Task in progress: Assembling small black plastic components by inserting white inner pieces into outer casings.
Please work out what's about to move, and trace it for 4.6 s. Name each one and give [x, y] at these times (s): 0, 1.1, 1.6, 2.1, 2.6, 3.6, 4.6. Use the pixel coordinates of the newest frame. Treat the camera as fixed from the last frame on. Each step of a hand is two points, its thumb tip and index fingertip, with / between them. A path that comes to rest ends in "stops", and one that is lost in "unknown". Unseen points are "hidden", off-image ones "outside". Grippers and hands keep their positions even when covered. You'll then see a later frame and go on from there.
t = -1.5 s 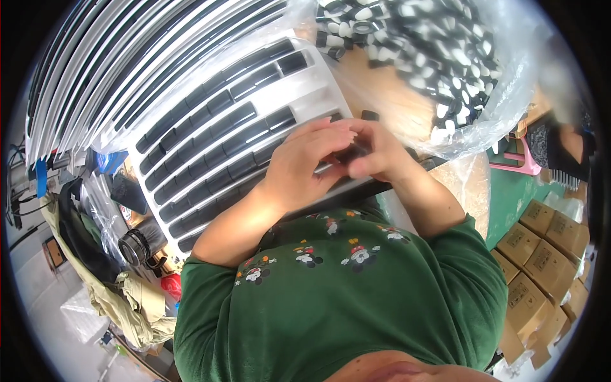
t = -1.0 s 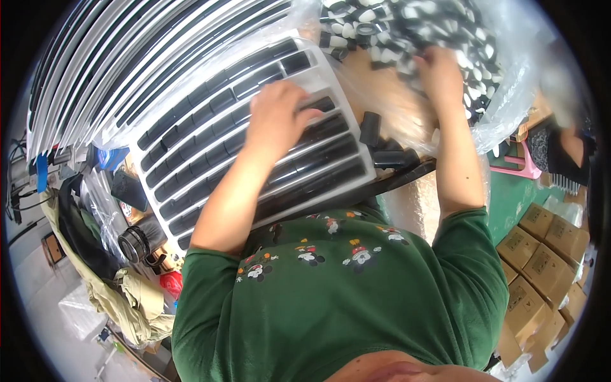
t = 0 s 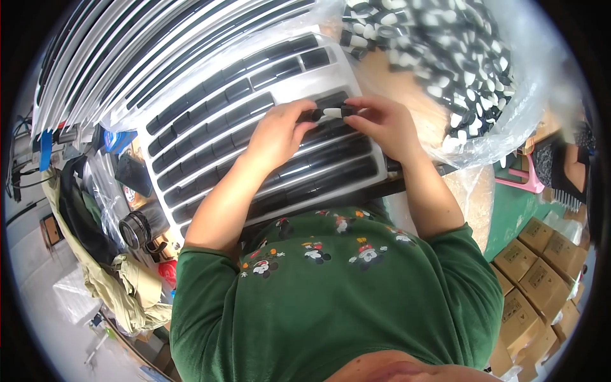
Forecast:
black plastic casing: [311, 116] [300, 115] [302, 108] stops
black plastic casing: hidden hidden [271, 115] [281, 122] [322, 152] [268, 124] [268, 124]
black plastic casing: hidden hidden hidden hidden [242, 136] hidden [273, 156]
white-tipped black insert: hidden hidden [464, 85] [338, 120] hidden hidden hidden
white-tipped black insert: hidden hidden hidden hidden hidden [444, 104] [305, 153]
left hand: [309, 127]/[312, 106] [300, 117]/[296, 109] [272, 130]/[272, 113] [280, 123]/[267, 108] [305, 147]/[302, 126] [269, 106]/[260, 107] [286, 167]/[272, 132]
right hand: [351, 121]/[348, 104] [411, 95]/[412, 83] [449, 78]/[461, 84] [347, 137]/[349, 112] [337, 191]/[316, 125] [430, 113]/[431, 102] [321, 152]/[308, 135]

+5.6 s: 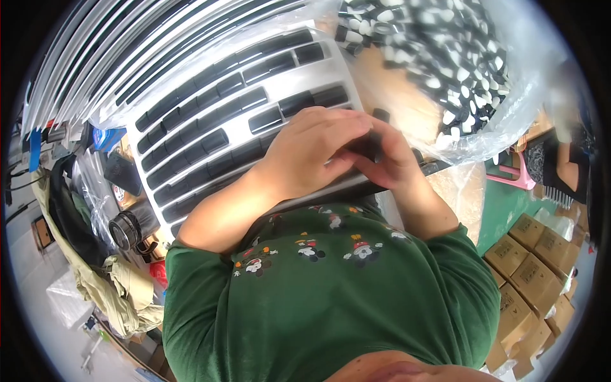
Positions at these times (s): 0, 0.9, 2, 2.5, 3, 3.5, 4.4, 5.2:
black plastic casing: [363, 146] [341, 71] [320, 73] stops
black plastic casing: [252, 99] [252, 99] [307, 105] [358, 156] [294, 79] [287, 83] stops
black plastic casing: hidden hidden [228, 109] [228, 109] [228, 110] [227, 110] [328, 142] [319, 160]
left hand: [347, 154]/[365, 128] [340, 82]/[343, 63] [315, 121]/[302, 94] [350, 165]/[340, 153] [297, 86]/[295, 66] [231, 118]/[241, 100] [329, 154]/[335, 125] [332, 199]/[338, 180]
right hand: [391, 136]/[338, 114] [406, 48]/[419, 43] [323, 111]/[330, 89] [368, 172]/[326, 129] [391, 68]/[383, 58] [378, 82]/[379, 62] [346, 157]/[308, 114] [324, 203]/[301, 179]

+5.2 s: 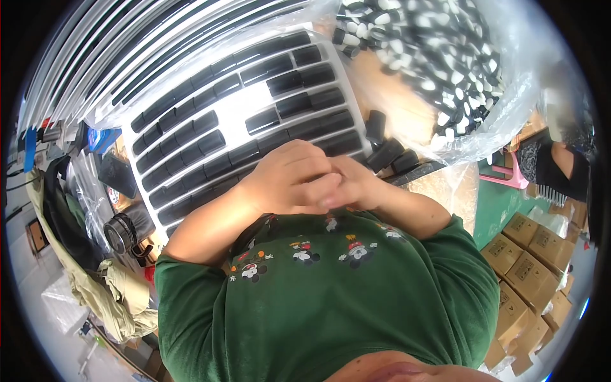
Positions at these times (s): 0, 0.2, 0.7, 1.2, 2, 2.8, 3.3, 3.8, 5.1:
black plastic casing: [317, 161] [315, 165] [257, 96] stops
black plastic casing: hidden hidden hidden hidden [288, 136] [292, 153] [235, 134] stops
black plastic casing: hidden hidden hidden hidden [192, 153] [192, 153] [196, 151] [222, 149] [197, 162]
white-tipped black insert: hidden hidden hidden hidden hidden hidden [409, 53] [326, 93] hidden
left hand: [330, 199]/[336, 180] [313, 163]/[317, 138] [259, 108]/[258, 80] [263, 114]/[252, 87] [282, 157]/[271, 122] [269, 171]/[265, 146] [208, 151]/[206, 138] [239, 154]/[218, 130] [205, 157]/[206, 146]
right hand: [323, 203]/[299, 181] [337, 167]/[319, 141] [389, 75]/[383, 66] [401, 77]/[396, 72] [291, 146]/[285, 119] [323, 140]/[311, 119] [408, 56]/[416, 46] [341, 101]/[350, 101] [393, 82]/[388, 68]

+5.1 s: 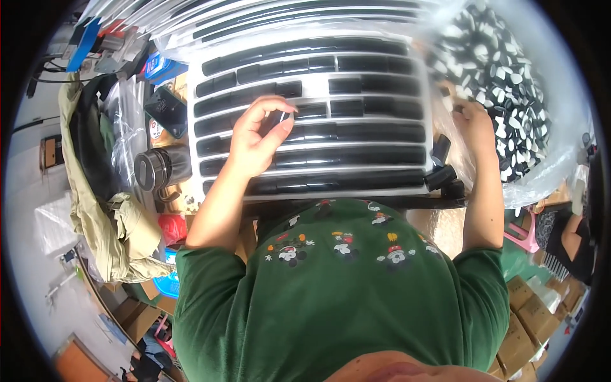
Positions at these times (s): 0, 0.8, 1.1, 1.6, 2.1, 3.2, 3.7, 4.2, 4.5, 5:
black plastic casing: [288, 90] [288, 90] [288, 90] [283, 88] [304, 109] [296, 88] stops
black plastic casing: hidden hidden hidden hidden [257, 91] hidden [293, 103] [325, 142] [328, 186] [264, 90]
white-tipped black insert: hidden [465, 117] [357, 90] [307, 85] hidden hidden hidden hidden hidden hidden
white-tipped black insert: hidden hidden hidden hidden hidden [449, 91] [333, 97] hidden hidden hidden
left hand: [283, 120]/[288, 110] [282, 124]/[295, 106] [285, 114]/[280, 108] [288, 101]/[280, 85] [319, 131]/[311, 94] [291, 98]/[293, 79] [306, 114]/[292, 87] [325, 155]/[312, 136] [334, 197]/[311, 185] [269, 100]/[267, 83]
right hand: [459, 116]/[458, 102] [462, 123]/[466, 123] [369, 93]/[377, 98] [310, 87]/[322, 88] [317, 116]/[320, 92] [446, 99]/[451, 93] [349, 93]/[353, 93] [338, 143]/[321, 117] [341, 208]/[315, 161] [465, 107]/[477, 116]

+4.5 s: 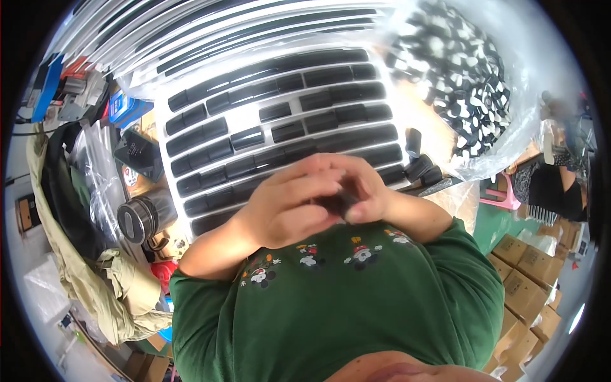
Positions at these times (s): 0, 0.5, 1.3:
black plastic casing: [336, 202] [239, 118] [240, 123]
left hand: [334, 211]/[317, 205] [243, 127]/[239, 109] [318, 177]/[302, 129]
right hand: [347, 219]/[313, 181] [426, 98]/[439, 103] [309, 170]/[308, 149]

